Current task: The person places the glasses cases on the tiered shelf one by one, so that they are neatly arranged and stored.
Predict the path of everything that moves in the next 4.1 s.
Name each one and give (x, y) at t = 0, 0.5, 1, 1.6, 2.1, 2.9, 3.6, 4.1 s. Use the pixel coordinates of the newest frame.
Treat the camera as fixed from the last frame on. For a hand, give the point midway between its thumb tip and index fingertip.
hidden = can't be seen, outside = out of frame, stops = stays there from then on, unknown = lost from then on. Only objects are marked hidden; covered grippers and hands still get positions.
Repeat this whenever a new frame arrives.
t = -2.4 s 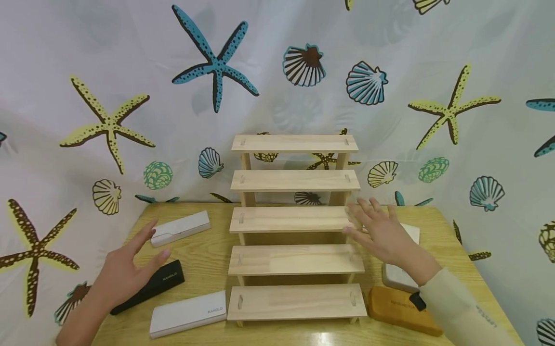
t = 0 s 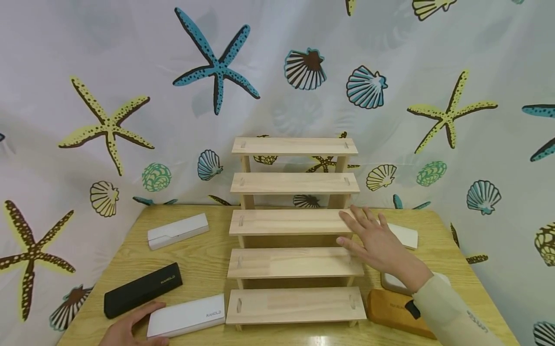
white rectangular glasses case: (186, 316) (186, 314) (179, 300) (172, 258) (171, 212) (201, 165) (228, 147) (244, 142)
left hand: (165, 302) (164, 302) (158, 292) (150, 255) (148, 215) (175, 173) (202, 154) (217, 149)

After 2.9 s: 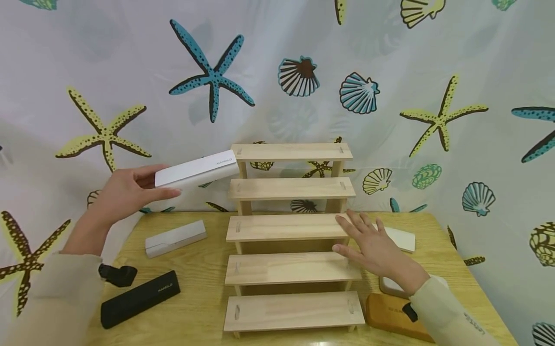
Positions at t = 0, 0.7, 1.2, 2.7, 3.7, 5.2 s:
white rectangular glasses case: (197, 171) (224, 153) (239, 148) (259, 147) stops
left hand: (172, 180) (199, 161) (213, 155) (232, 152) (228, 147) (242, 217)

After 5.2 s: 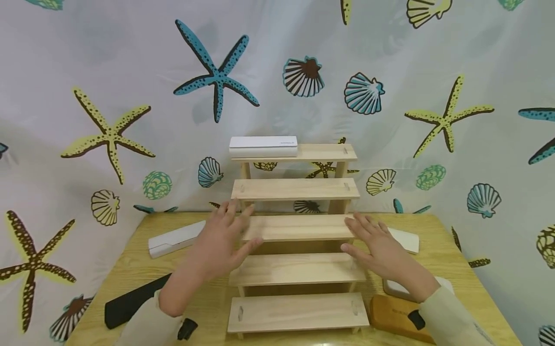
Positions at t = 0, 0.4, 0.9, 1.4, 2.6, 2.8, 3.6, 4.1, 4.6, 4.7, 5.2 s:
orange glasses case: (401, 318) (401, 318) (401, 318) (401, 318) (410, 318) (413, 315) (408, 249) (391, 208) (369, 174) (366, 167) (351, 149)
left hand: (246, 217) (257, 229) (261, 231) stops
right hand: (324, 225) (361, 235) (393, 264) (395, 285) (393, 303) (395, 301) (395, 243) (377, 206) (357, 175) (353, 169) (338, 153)

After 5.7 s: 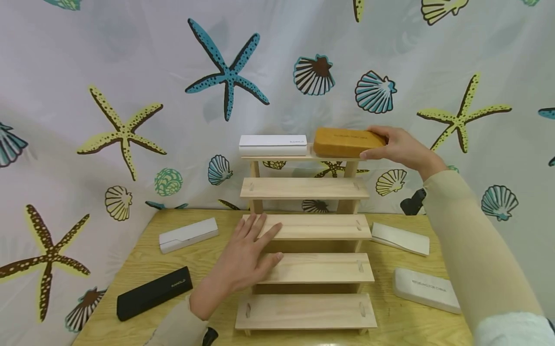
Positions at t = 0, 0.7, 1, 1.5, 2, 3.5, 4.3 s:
right hand: (338, 146) (331, 146) (329, 146) (332, 140) (363, 153) (410, 259) (412, 272)

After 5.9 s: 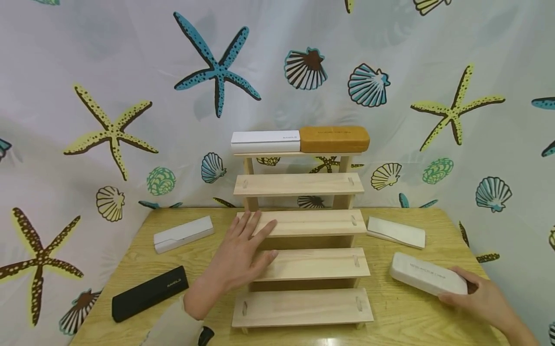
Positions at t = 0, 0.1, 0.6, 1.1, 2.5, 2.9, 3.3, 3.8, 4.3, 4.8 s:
light grey rounded glasses case: (428, 276) (429, 270) (423, 245) (410, 216) (317, 175) (298, 174) (286, 173) (274, 176) stops
right hand: (414, 267) (414, 263) (409, 240) (398, 214) (313, 177) (297, 175) (287, 172) (276, 172) (271, 177) (271, 175)

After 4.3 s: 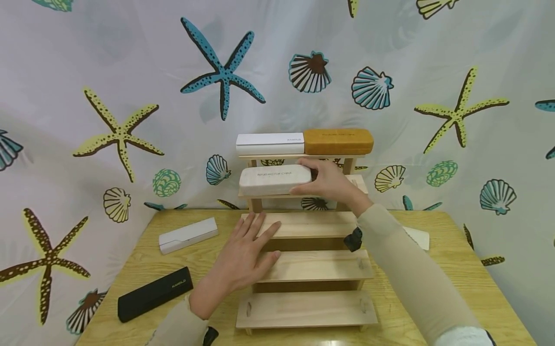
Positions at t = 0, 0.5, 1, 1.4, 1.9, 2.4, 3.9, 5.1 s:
cream flat glasses case: (418, 237) (418, 237) (418, 237) (418, 237) (418, 237) (418, 237) (418, 237) (402, 235)
right hand: (275, 179) (275, 177) (277, 176) (277, 176) (300, 176) (353, 186) (389, 226) (389, 234)

